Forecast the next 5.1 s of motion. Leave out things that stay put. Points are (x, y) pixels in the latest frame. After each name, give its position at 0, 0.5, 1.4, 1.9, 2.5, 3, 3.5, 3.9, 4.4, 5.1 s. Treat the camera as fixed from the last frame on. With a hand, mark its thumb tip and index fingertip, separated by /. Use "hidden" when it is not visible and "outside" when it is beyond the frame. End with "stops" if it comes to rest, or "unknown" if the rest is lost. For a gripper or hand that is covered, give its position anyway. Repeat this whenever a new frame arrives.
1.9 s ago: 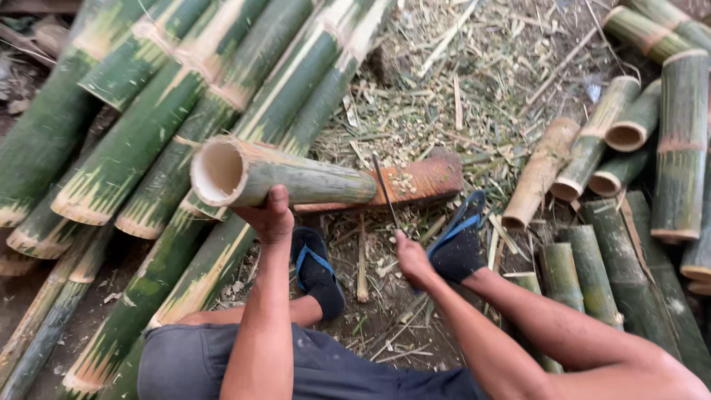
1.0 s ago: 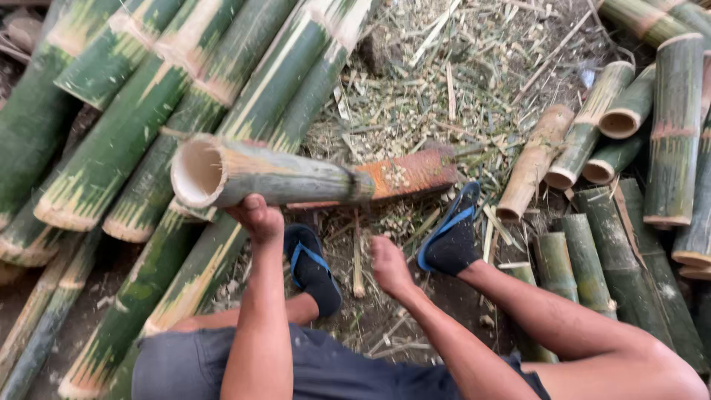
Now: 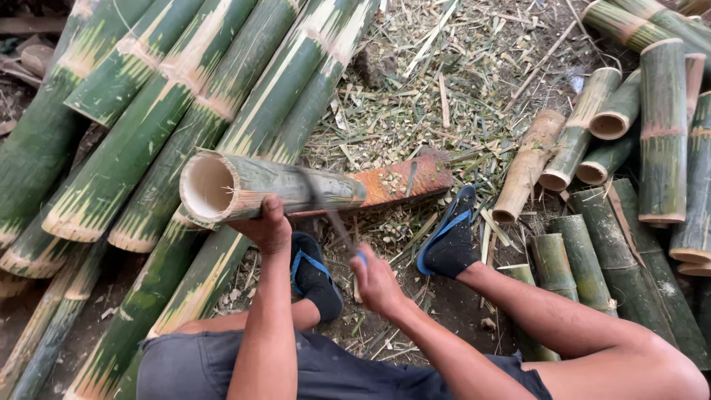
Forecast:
green bamboo tube: (272, 189) (270, 185) (267, 183) (276, 174) (276, 175) (282, 177) (292, 180) (283, 154) (273, 186) (284, 191)
machete with blue handle: (333, 217) (358, 212) (367, 207) (373, 200) (361, 192) (359, 198) (361, 185) (366, 177) (389, 211) (355, 219)
left hand: (271, 200)/(222, 187) (271, 190)/(220, 186) (252, 181)/(198, 176) (277, 180)/(235, 156) (258, 179)/(201, 164) (260, 161)/(233, 161) (281, 189)/(250, 148) (270, 168)/(224, 141) (245, 175)/(185, 179) (275, 173)/(213, 175)
right hand: (359, 253)/(361, 264) (372, 245)/(372, 255) (381, 242)/(382, 257) (389, 229)/(394, 247) (383, 237)/(385, 254) (380, 235)/(383, 243) (389, 239)/(390, 256) (386, 232)/(387, 245) (403, 246)/(407, 259) (378, 248)/(377, 247)

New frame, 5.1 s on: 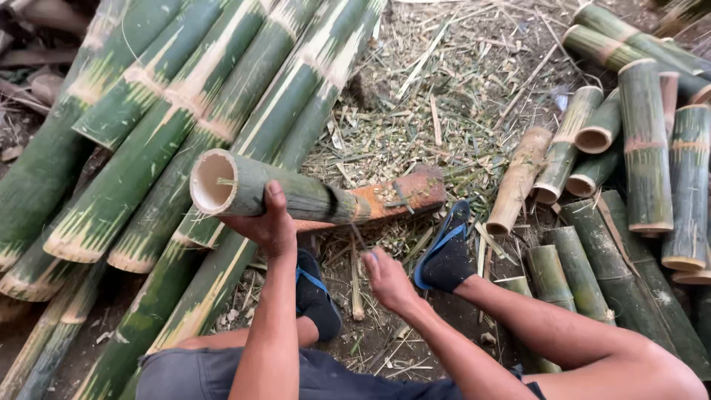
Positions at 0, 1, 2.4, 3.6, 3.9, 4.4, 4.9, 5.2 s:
green bamboo tube: (280, 194) (294, 179) (266, 160) (237, 145) stops
machete with blue handle: (351, 222) (347, 214) (390, 218) (359, 176) (358, 169) (355, 166) (379, 205) (364, 153)
left hand: (270, 177)/(211, 180) (288, 189)/(245, 146) (302, 172)/(249, 165) (294, 163)/(252, 164) (298, 166)/(255, 162) (297, 172)/(253, 165) (294, 174)/(250, 165) (302, 162)/(253, 163)
right hand: (373, 251)/(373, 251) (379, 259)/(384, 269) (400, 263)/(409, 254) (377, 216)/(383, 214) (379, 219)/(383, 219) (374, 214)/(379, 213) (387, 241)/(395, 237) (384, 208)/(389, 205)

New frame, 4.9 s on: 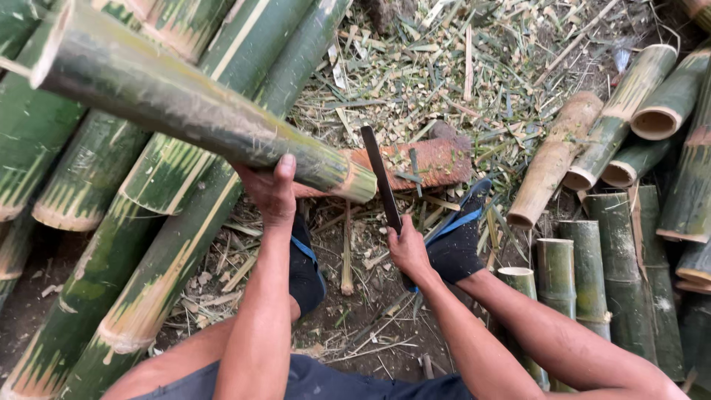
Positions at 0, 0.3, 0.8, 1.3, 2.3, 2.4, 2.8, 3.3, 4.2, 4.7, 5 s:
green bamboo tube: (206, 113) (206, 109) (218, 107) (215, 109) (202, 128) (205, 128) (209, 126) (205, 134) (207, 121) (202, 127) (194, 123)
machete with blue handle: (383, 187) (377, 128) (383, 131) (381, 128) (380, 165) (380, 145) (374, 161) (372, 161) (438, 170) (385, 127) (374, 137)
left hand: (287, 161)/(224, 136) (298, 144)/(229, 132) (309, 145)/(238, 130) (302, 154)/(241, 129) (296, 162)/(223, 144) (301, 161)/(228, 144) (307, 159)/(229, 144) (300, 170)/(249, 147) (304, 175)/(258, 137) (299, 157)/(220, 145) (303, 158)/(215, 150)
right hand: (389, 231)/(398, 226) (393, 202)/(400, 198) (393, 198)/(397, 189) (392, 200)/(398, 192) (392, 213)/(400, 208) (394, 207)/(401, 203) (385, 200)/(390, 189) (385, 201)/(390, 188) (423, 218)/(430, 217) (391, 202)/(399, 199) (386, 195)/(392, 190)

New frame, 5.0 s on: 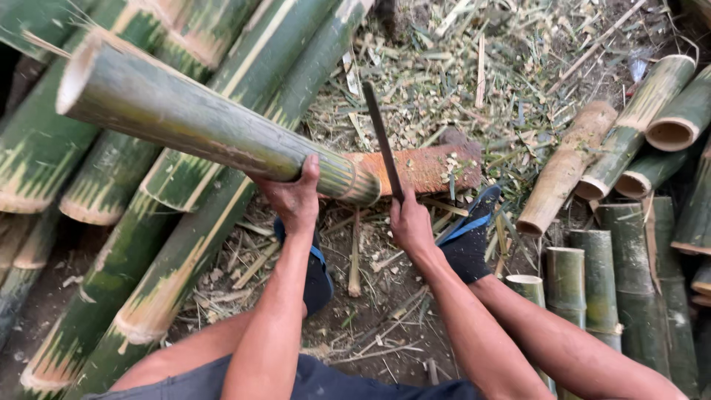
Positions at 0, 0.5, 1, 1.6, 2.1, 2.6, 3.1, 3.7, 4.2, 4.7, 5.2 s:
green bamboo tube: (217, 133) (220, 145) (221, 147) (219, 145) (217, 130) (213, 148) (216, 150) (219, 141) (217, 145) stops
machete with blue handle: (386, 148) (382, 148) (375, 158) (386, 186) (401, 134) (386, 138) (382, 145) (394, 177) (381, 169) (377, 173) (378, 175)
left hand: (316, 167)/(235, 159) (312, 173)/(241, 163) (311, 180)/(253, 161) (294, 181)/(240, 153) (315, 166)/(246, 155) (311, 176)/(249, 161) (311, 183)/(262, 158) (312, 177)/(266, 152) (318, 175)/(275, 150) (316, 184)/(297, 160) (310, 190)/(288, 159)
right hand: (397, 204)/(403, 199) (397, 207)/(404, 204) (394, 209)/(401, 207) (395, 228)/(404, 223) (398, 208)/(406, 204) (398, 211)/(405, 209) (398, 210)/(400, 207) (399, 225)/(408, 221) (393, 208)/(398, 203) (394, 209)/(398, 199) (397, 211)/(401, 206)

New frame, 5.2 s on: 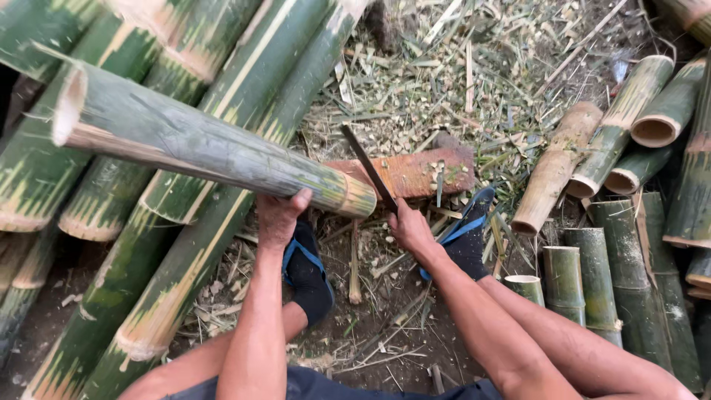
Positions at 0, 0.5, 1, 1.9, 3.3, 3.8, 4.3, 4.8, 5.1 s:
green bamboo tube: (213, 152) (219, 146) (217, 153) (223, 145) (225, 144) (222, 140) (220, 147) (235, 143) (220, 147)
machete with blue handle: (372, 174) (386, 152) (373, 152) (377, 173) (370, 167) (367, 165) (393, 138) (375, 148) (371, 164)
left hand: (306, 191)/(283, 161) (315, 180)/(268, 156) (310, 181)/(275, 158) (314, 191)/(282, 160) (317, 187)/(296, 157) (316, 188)/(284, 158) (319, 181)/(274, 159) (333, 185)/(300, 159) (321, 187)/(303, 164)
right hand: (392, 210)/(397, 205) (402, 215)/(411, 212) (396, 209)/(403, 197) (398, 214)/(402, 209) (389, 206)/(394, 201) (389, 208)/(393, 204) (404, 207)/(414, 204) (394, 200)/(401, 197) (395, 204)/(399, 201)

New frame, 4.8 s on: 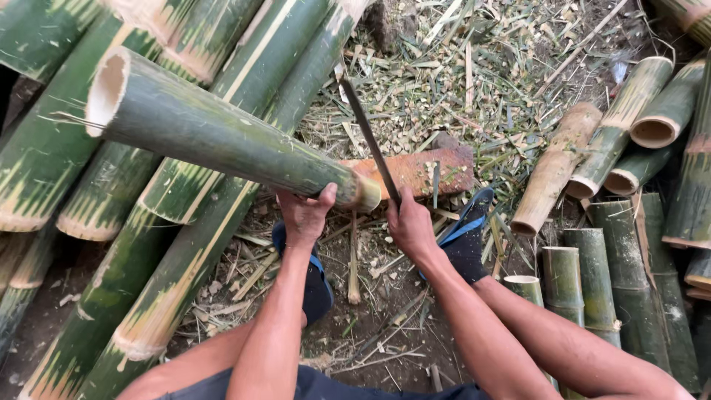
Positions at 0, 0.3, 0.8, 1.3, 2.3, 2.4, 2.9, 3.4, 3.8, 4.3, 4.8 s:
green bamboo tube: (233, 144) (218, 148) (221, 150) (222, 153) (219, 155) (217, 158) (402, 196) (404, 158) (265, 169) (244, 132) (253, 130)
machete with blue handle: (374, 149) (370, 165) (372, 169) (387, 145) (383, 179) (387, 187) (391, 161) (422, 208) (406, 186) (399, 144) (395, 152)
left hand: (333, 186)/(299, 160) (320, 188)/(302, 165) (319, 193)/(302, 167) (319, 185)/(266, 163) (302, 195)/(284, 165) (292, 191)/(282, 165) (348, 198)/(381, 183) (404, 244)/(336, 191) (328, 189)/(247, 170) (318, 157)/(251, 144) (336, 163)/(270, 145)
right hand: (393, 201)/(401, 198) (394, 205)/(399, 202) (394, 208)/(400, 206) (402, 211)/(409, 207) (395, 221)/(401, 216) (394, 229)/(402, 223) (401, 243)/(420, 217) (419, 237)/(429, 205) (410, 242)/(421, 222) (408, 202)/(416, 196) (409, 203)/(415, 200)

